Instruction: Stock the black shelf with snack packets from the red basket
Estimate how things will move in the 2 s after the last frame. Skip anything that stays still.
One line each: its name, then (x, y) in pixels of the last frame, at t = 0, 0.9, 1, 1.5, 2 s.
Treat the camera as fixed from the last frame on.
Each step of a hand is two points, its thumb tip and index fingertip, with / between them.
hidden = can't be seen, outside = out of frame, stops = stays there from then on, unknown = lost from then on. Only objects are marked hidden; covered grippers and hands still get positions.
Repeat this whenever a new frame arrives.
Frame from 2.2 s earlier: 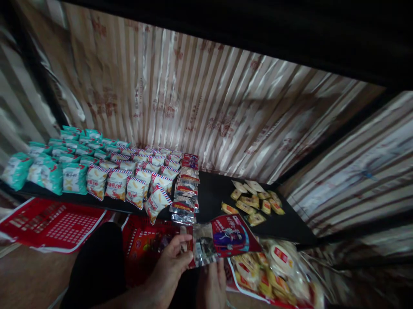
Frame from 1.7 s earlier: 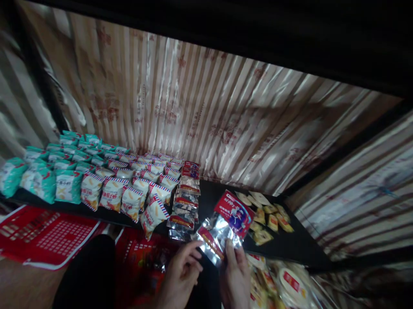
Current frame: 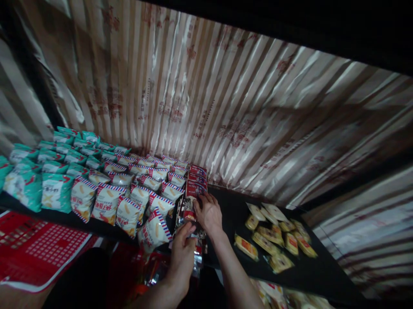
red and silver snack packet: (194, 197) (191, 207) stops
white snack bag with striped edges: (154, 231) (154, 231) (154, 231) (149, 226) (151, 222)
left hand: (196, 238)/(192, 224) (159, 292)/(162, 279) (141, 296)/(146, 282) (141, 268)/(146, 249) (147, 258)/(151, 241)
right hand: (196, 201)/(197, 196) (185, 217)/(180, 209) (172, 229)/(167, 221) (155, 223)/(152, 223) (153, 222)/(150, 215)

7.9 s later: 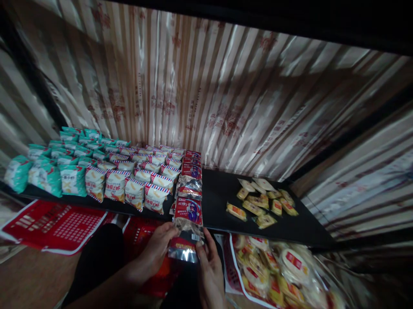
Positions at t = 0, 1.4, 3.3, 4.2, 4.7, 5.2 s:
red and silver snack packet: (187, 229) (188, 225) (188, 224) (194, 235) (202, 242) (208, 243)
left hand: (182, 228)/(182, 229) (177, 213)/(179, 202) (181, 196)/(181, 193) unknown
right hand: (200, 242)/(205, 229) (197, 239)/(203, 229) (196, 239)/(200, 228) (208, 250)/(210, 238) (221, 261)/(217, 246) (227, 262)/(222, 247)

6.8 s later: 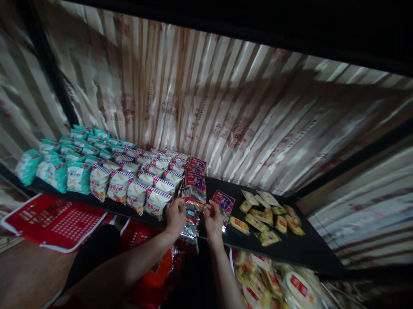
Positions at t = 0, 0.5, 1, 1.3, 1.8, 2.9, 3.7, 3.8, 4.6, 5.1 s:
red and silver snack packet: (195, 190) (193, 191) (191, 196) (190, 196) (190, 194) (191, 194) (192, 193) (192, 194) (218, 201) (232, 213)
red and silver snack packet: hidden (192, 175) (192, 175) (192, 175) (192, 175) (192, 175) (190, 174) (191, 173) (222, 183) (240, 198)
left hand: (180, 206)/(185, 202) (179, 213)/(183, 203) (175, 219)/(180, 212) (174, 222)/(179, 210) (177, 218)/(181, 201) (180, 215)/(180, 199) (180, 214)/(181, 199) (180, 214)/(181, 199) (182, 216)/(186, 203) (196, 222)/(196, 203)
right hand: (206, 206)/(209, 201) (205, 207)/(207, 201) (202, 212)/(203, 208) (203, 213)/(205, 209) (201, 184)/(206, 181) (199, 182)/(201, 184) (198, 182)/(199, 185) (199, 182)/(199, 185) (229, 191)/(228, 193) (244, 208)/(242, 209)

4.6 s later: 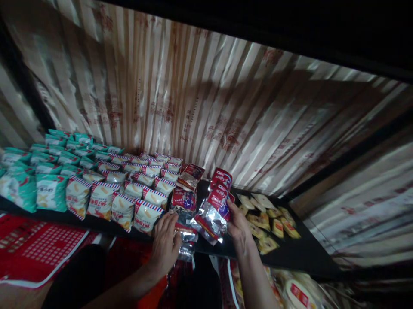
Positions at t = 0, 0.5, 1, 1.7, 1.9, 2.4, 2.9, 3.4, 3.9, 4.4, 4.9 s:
red and silver snack packet: (214, 213) (230, 225) (224, 221) (216, 215) stops
red and silver snack packet: (217, 191) (236, 206) (229, 205) (220, 203) stops
left hand: (175, 232)/(179, 216) (191, 238)/(190, 215) (190, 242)/(191, 220) (187, 239)/(190, 220) (187, 239)/(190, 220) (186, 238)/(190, 219) stops
right hand: (225, 200)/(224, 201) (241, 217)/(239, 218) unknown

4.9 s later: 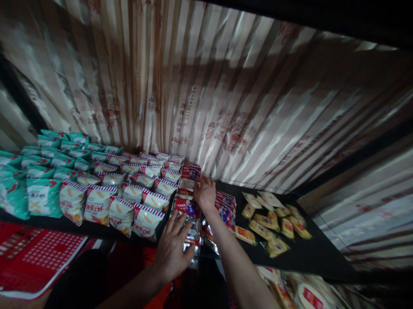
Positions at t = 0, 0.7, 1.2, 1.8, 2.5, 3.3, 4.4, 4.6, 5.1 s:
red and silver snack packet: (221, 219) (221, 219) (218, 226) (216, 224) (229, 219) (201, 198) (190, 210) (189, 209) (186, 210)
left hand: (187, 244)/(192, 225) (185, 248)/(188, 224) (186, 240)/(182, 216) (185, 248)/(183, 226) (183, 242)/(186, 227) (178, 234)/(179, 220) (173, 234)/(174, 213) (174, 236)/(175, 214) (176, 233)/(176, 215)
right hand: (197, 183)/(195, 181) (215, 215)/(211, 210) (227, 234)/(223, 227) (224, 222)/(233, 212) (239, 218)/(238, 218) (208, 191)/(207, 196) (202, 199)/(201, 194) (200, 200)/(199, 194) (188, 210)/(197, 198)

